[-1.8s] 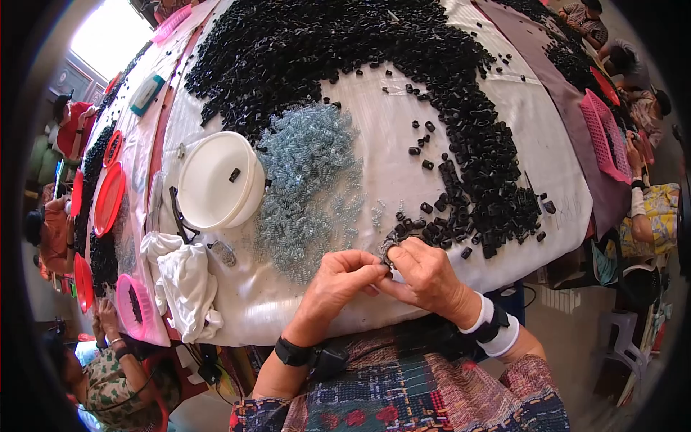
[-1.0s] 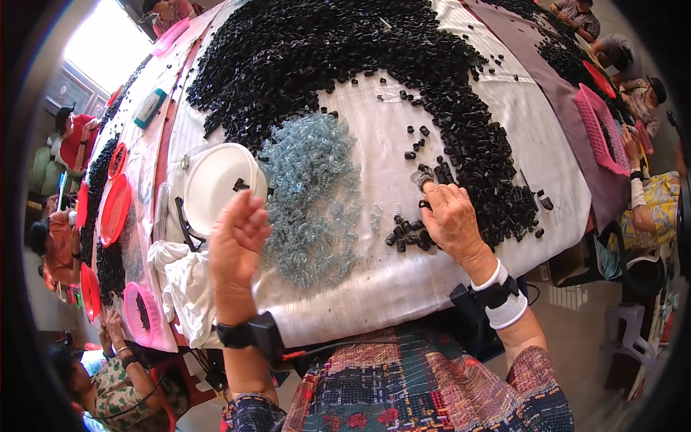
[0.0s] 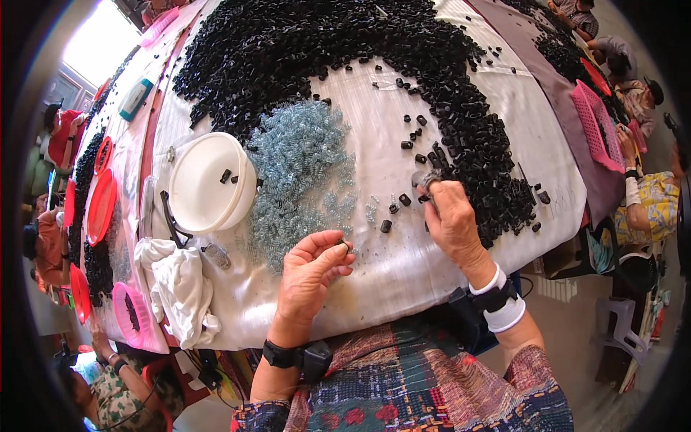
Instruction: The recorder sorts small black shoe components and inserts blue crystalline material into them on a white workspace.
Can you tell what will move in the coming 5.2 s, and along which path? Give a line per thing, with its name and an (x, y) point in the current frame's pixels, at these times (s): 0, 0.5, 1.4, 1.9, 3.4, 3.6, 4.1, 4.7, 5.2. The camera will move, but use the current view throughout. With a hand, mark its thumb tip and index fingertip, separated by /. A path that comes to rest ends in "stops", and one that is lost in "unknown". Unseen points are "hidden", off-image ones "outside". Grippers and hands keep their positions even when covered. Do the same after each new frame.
small black plastic cap: (348, 246) (340, 248) (346, 248) (360, 249) (383, 250) (381, 250) (383, 246) (373, 247) (365, 248)
left hand: (338, 246)/(339, 233) (337, 252)/(338, 240) (343, 254)/(345, 243) (358, 255)/(358, 245) (384, 259)/(381, 245) stops
right hand: (432, 203)/(429, 188) (425, 215)/(418, 205) (418, 207)/(409, 191) (416, 208)/(408, 193) (395, 248)/(394, 230) (395, 243)/(393, 229) (404, 248)/(403, 230) (436, 203)/(431, 189) (430, 218)/(424, 207)

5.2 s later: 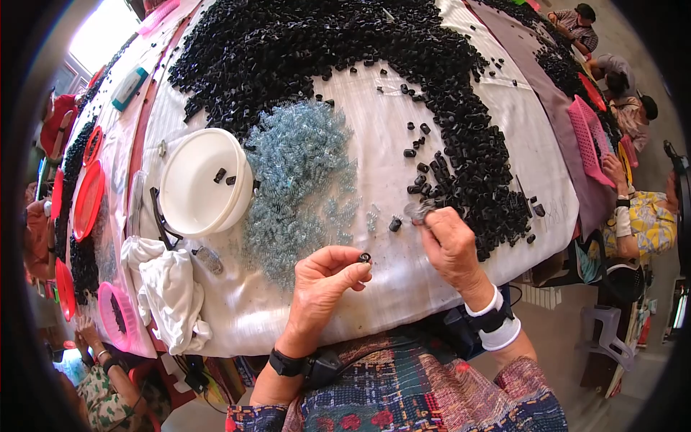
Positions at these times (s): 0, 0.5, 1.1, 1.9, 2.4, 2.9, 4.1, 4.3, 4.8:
small black plastic cap: (365, 257) (370, 254) (377, 250) (388, 251) (385, 250) (384, 248) (389, 257) (388, 261) (382, 236)
right hand: (429, 227)/(424, 216) (418, 224)/(419, 212) (410, 236)/(417, 218) (402, 248)/(411, 238) (398, 251)/(402, 242) (397, 258)/(398, 242) (390, 260)/(400, 248) (386, 266)/(396, 255) (385, 248)/(395, 229)

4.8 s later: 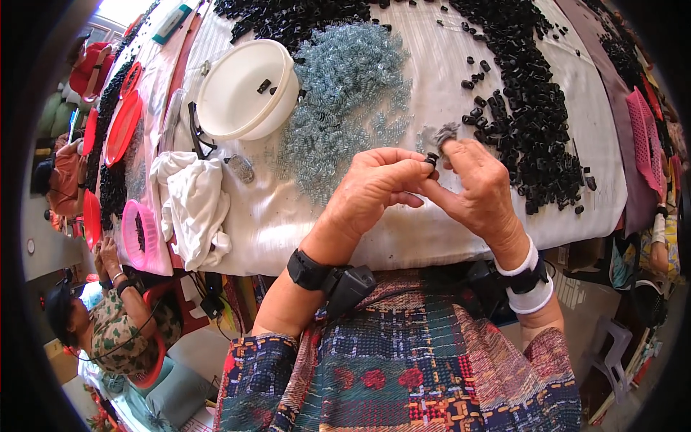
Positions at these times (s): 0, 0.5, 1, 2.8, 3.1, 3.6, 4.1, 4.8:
small black plastic cap: (431, 162) (258, 82) hidden (260, 102) stops
left hand: (422, 164)/(425, 160) (243, 90)/(256, 84) (222, 95)/(234, 85) unknown
right hand: (433, 176)/(446, 155) (512, 174)/(517, 158) (490, 235)/(500, 203) (502, 132)/(503, 125) (460, 166)/(452, 152) (501, 143)/(498, 127) (475, 151)/(467, 136) (476, 169)/(480, 143)

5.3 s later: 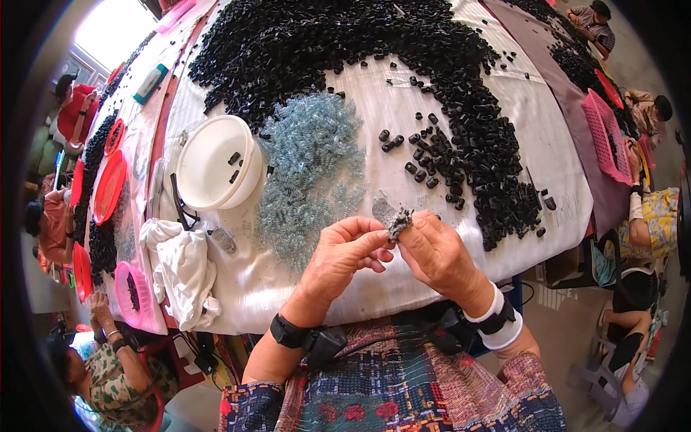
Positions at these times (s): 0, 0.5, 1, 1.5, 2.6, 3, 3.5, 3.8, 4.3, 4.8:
small black plastic cap: (391, 238) (385, 235) (375, 235) (378, 236) (376, 241) (378, 234) (381, 236) (382, 237) (379, 230) (349, 221)
left hand: (381, 233)/(382, 232) (378, 244)/(382, 233) (369, 242)/(372, 231) (373, 245)/(375, 231) (383, 246)/(381, 239) (378, 241)/(379, 232) (383, 243)/(380, 233) (384, 245)/(382, 234) (374, 239)/(376, 227) (341, 231)/(346, 222)
right hand: (408, 244)/(395, 224) (440, 209)/(443, 191) (430, 202)/(424, 186) (404, 229)/(406, 202) (398, 245)/(390, 236) (397, 238)/(382, 216) (401, 235)/(379, 209) (400, 233)/(382, 208) (413, 213)/(410, 191) (439, 156)/(437, 133)

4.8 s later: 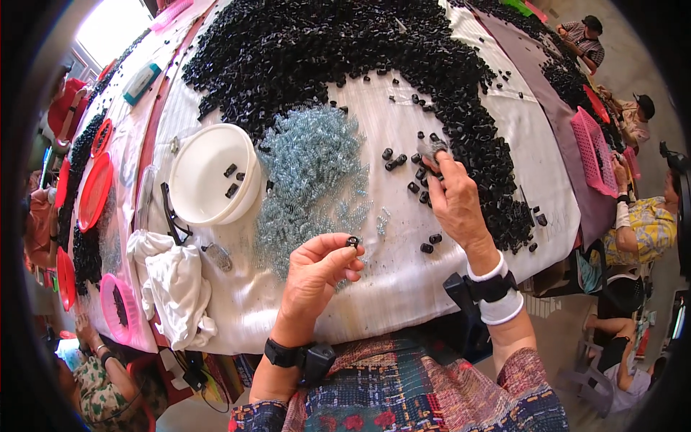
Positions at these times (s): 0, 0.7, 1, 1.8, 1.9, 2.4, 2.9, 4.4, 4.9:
small black plastic cap: (353, 241) (358, 243) (358, 241) (360, 240) (360, 238) (377, 240) (381, 248) (378, 254) (385, 253)
left hand: (346, 250)/(350, 242) (353, 250)/(356, 241) (352, 248)/(355, 239) (355, 248)/(357, 237) (356, 247)/(357, 236) (374, 248)/(375, 237) (381, 256)/(377, 242) (378, 259)/(377, 250) (383, 255)/(382, 250)
right hand: (439, 175)/(438, 153) (424, 208)/(418, 195) (440, 164)/(440, 152) (424, 134)/(418, 127) (426, 135)/(420, 130) (403, 234)/(400, 216) (402, 249)/(397, 237) (393, 252)/(388, 242) (395, 256)/(391, 244)

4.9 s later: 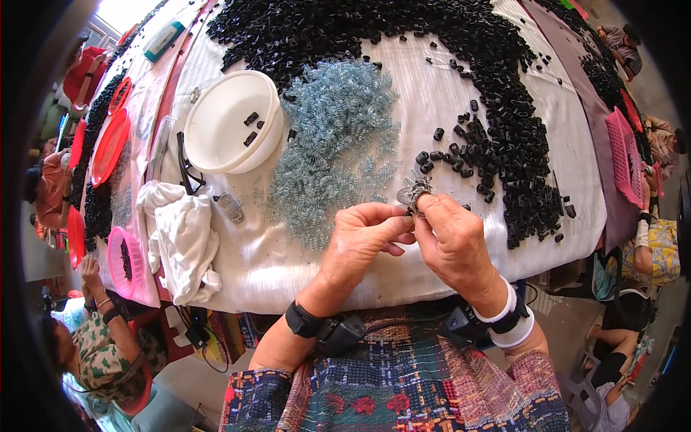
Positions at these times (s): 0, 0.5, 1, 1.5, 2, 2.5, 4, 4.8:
small black plastic cap: (411, 217) (406, 219) (407, 225) (416, 224) (415, 229) (416, 230) (414, 216) (411, 221)
right hand: (421, 221)/(419, 207) (404, 235)/(419, 203) (405, 236)/(415, 214) (415, 231)/(426, 215) (413, 236)/(427, 224) (414, 239)/(427, 227) (426, 219)/(427, 211) (406, 235)/(422, 215)

